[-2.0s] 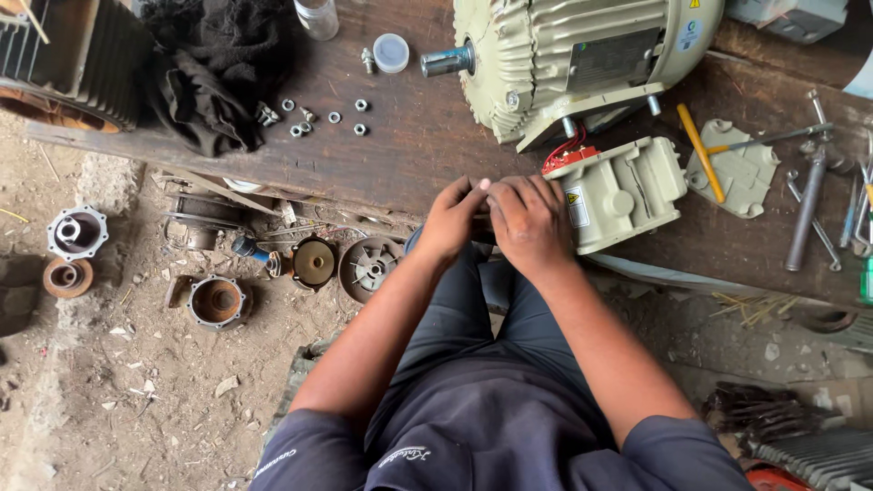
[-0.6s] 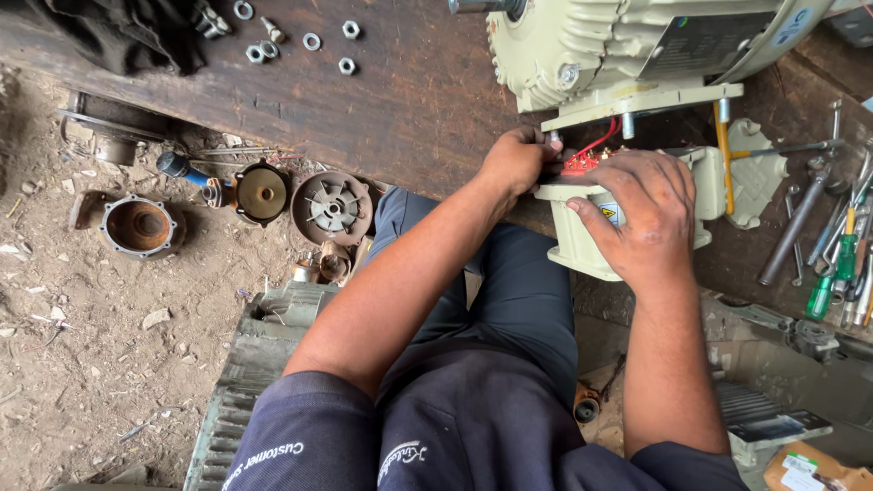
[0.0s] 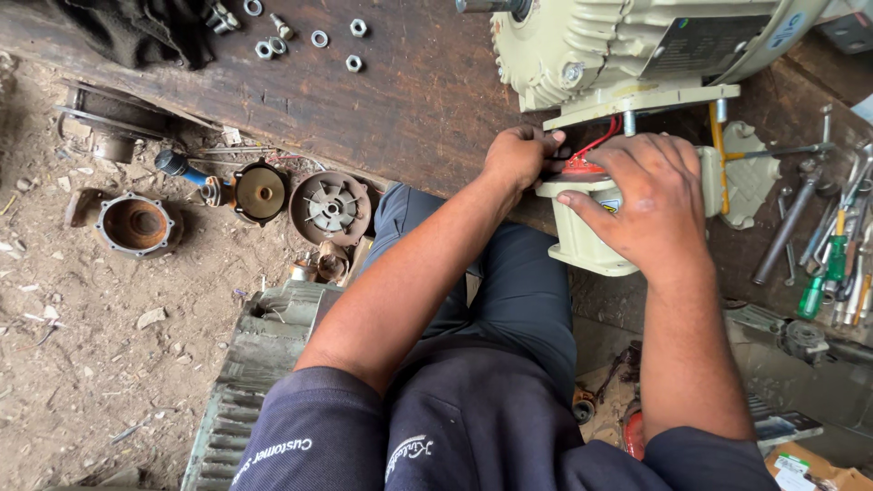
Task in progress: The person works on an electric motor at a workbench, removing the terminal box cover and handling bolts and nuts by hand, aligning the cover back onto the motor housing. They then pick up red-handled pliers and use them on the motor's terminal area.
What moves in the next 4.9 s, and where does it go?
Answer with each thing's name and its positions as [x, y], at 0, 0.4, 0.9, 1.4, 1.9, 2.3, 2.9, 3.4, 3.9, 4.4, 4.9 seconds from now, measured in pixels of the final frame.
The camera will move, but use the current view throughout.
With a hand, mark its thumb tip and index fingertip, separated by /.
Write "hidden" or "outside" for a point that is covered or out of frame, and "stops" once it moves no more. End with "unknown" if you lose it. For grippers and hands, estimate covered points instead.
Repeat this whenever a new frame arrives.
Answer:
beige terminal box with red terminal block: [625, 207] [631, 204] [654, 201] [652, 199] [649, 204] [645, 206] [632, 211] stops
silver hex bolt: [555, 136] [560, 134] [572, 139] [573, 136] [568, 136] [564, 135] [552, 128] [541, 125] [539, 124] [542, 126] [550, 125]
left hand: [563, 133]/[555, 145] [569, 132]/[558, 145] [578, 129]/[562, 138] [576, 130]/[570, 140] [573, 141]/[570, 145] [569, 144]/[555, 150] [566, 137]/[551, 148] [557, 130]/[540, 139] [545, 129]/[543, 136] [540, 135]/[543, 137] [553, 132]/[555, 136]
right hand: [566, 200]/[595, 162] [542, 214]/[566, 160] [529, 231]/[562, 168] [520, 230]/[551, 170] [518, 227]/[549, 163] [519, 234]/[546, 174] [626, 198]/[653, 186] [620, 198]/[643, 186] [619, 197]/[641, 188] [621, 195]/[642, 187] [626, 194]/[645, 187]

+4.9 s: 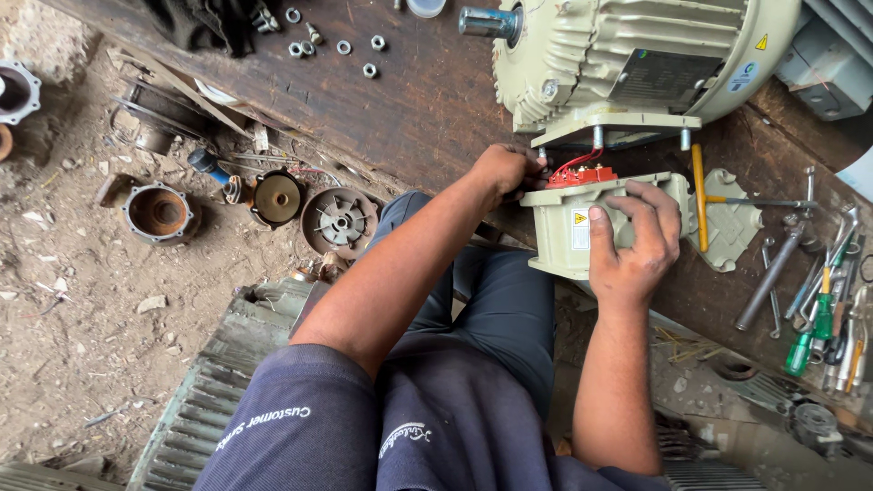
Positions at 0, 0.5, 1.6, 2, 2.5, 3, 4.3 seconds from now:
left hand: [544, 161]/[546, 164] [554, 160]/[539, 166] [548, 157]/[541, 159] [550, 160]/[532, 164] [550, 151]/[536, 159] [549, 157]/[522, 164] [551, 155]/[530, 165]
right hand: [593, 208]/[612, 203] [594, 206]/[611, 201] [591, 205]/[608, 201] [592, 205]/[610, 202] [590, 204]/[609, 199] [593, 204]/[609, 200] [582, 202]/[607, 186]

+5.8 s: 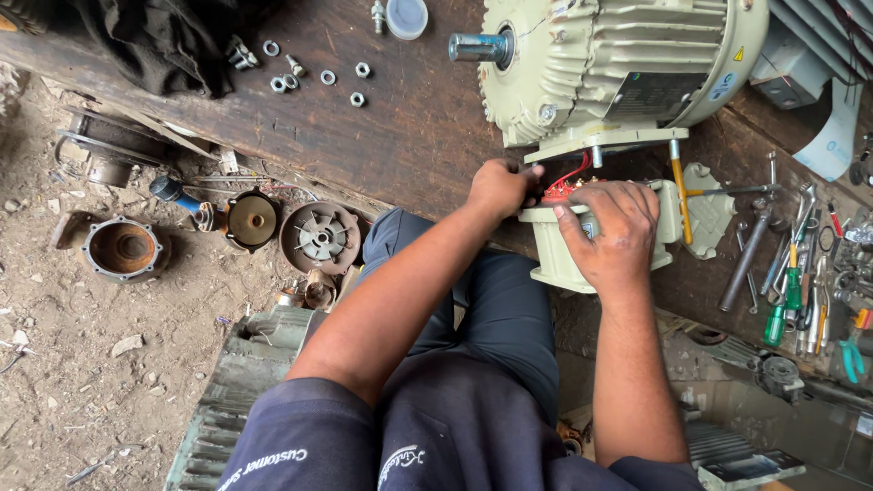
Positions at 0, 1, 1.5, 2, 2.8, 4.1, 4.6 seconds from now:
left hand: [542, 175]/[534, 188] [543, 177]/[528, 194] [533, 181]/[516, 189] [529, 171]/[522, 186] [528, 163]/[528, 175] [516, 150]/[504, 152] [505, 152]/[499, 151]
right hand: [560, 207]/[573, 199] [560, 208]/[574, 196] [558, 206]/[570, 191] [555, 201]/[568, 188] [553, 201]/[569, 187] [541, 199]/[560, 185] [537, 201]/[557, 186]

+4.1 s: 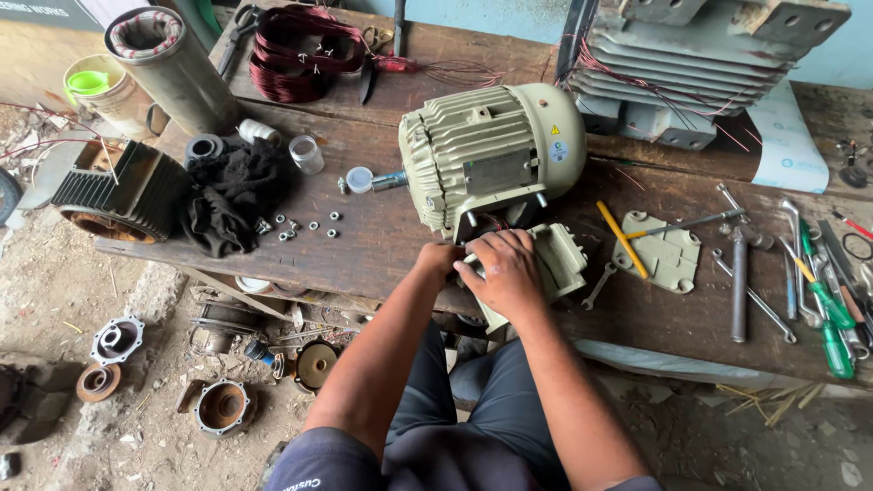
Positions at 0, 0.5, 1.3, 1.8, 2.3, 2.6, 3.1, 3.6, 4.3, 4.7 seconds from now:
silver hex bolt: [341, 184] [341, 184] [341, 184] [341, 184] [341, 184] [341, 184] [344, 192] [345, 188] [366, 238] [366, 238]
left hand: [471, 245]/[467, 250] [464, 248]/[462, 250] [466, 245]/[466, 252] [470, 246]/[462, 255] [318, 241]/[304, 241] [315, 258]/[301, 258] [309, 255]/[298, 260] [312, 256]/[299, 258] [360, 242]/[363, 230] [362, 235]/[367, 241]
right hand: [458, 265]/[471, 252] [457, 267]/[470, 253] [457, 269]/[468, 252] [459, 268]/[471, 253] [451, 269]/[459, 257] [340, 252]/[342, 232] [341, 200]/[345, 189] [346, 195]/[344, 178] [366, 242]/[370, 231] [368, 244]/[367, 233]

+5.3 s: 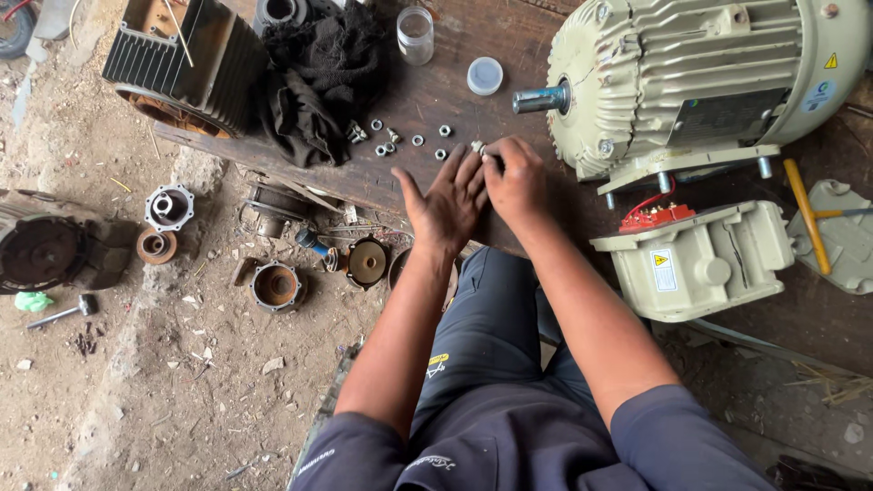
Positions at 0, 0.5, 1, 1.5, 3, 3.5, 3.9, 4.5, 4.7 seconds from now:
silver hex bolt: [482, 150] [466, 165] [468, 175] stops
small silver nut: [476, 146] [463, 152] [450, 158] stops
left hand: [390, 168]/[464, 144] [456, 178]/[445, 167] [468, 186]/[458, 167] [467, 175]/[452, 147] [464, 176]/[454, 158] [462, 171]/[449, 156] [470, 181]/[455, 162] stops
right hand: [485, 159]/[488, 155] [479, 171]/[478, 163] stops

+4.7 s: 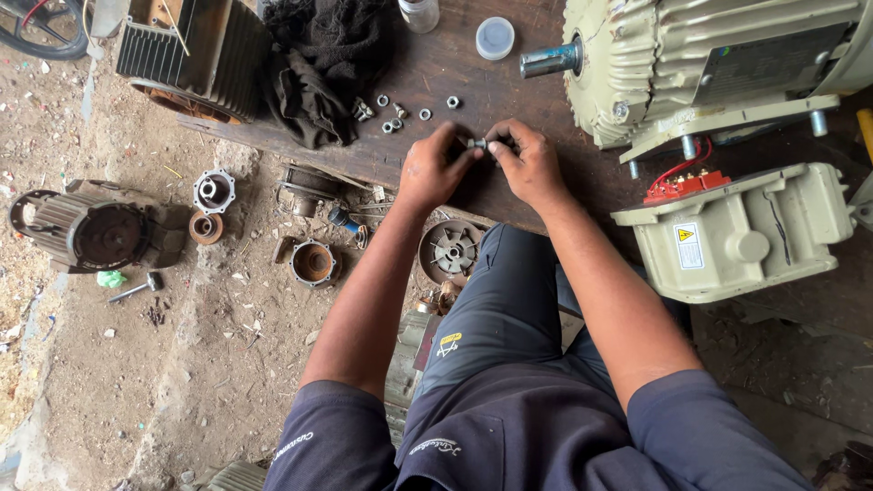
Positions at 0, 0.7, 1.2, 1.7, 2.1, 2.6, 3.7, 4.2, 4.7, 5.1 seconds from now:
beige terminal box with red terminal block: [731, 232] [731, 232] [731, 232] [731, 232] [731, 232] [731, 232] [683, 245] [681, 249] [767, 210] [753, 214]
silver hex bolt: [479, 143] [478, 142] [480, 143] [512, 138] [539, 208] [674, 288] [779, 225] [688, 183] [681, 174] hidden
small silver nut: [471, 143] [469, 142] [469, 145] [492, 131] stops
left hand: [481, 151]/[465, 132] [478, 148]/[463, 134] [479, 153]/[469, 137] [477, 141]/[455, 118] [498, 160]/[481, 164] [608, 274]/[595, 252] [615, 288]/[612, 168] [601, 296]/[595, 172] [755, 251]/[775, 217] [739, 244]/[756, 218]
right hand: [493, 144]/[491, 138] [493, 144]/[491, 137] [491, 146]/[488, 139] [525, 143]/[505, 122] [557, 213]/[544, 196] [681, 292]/[703, 282] [774, 233]/[783, 224] [690, 196]/[697, 190] [682, 181]/[684, 174] [678, 185]/[691, 173]

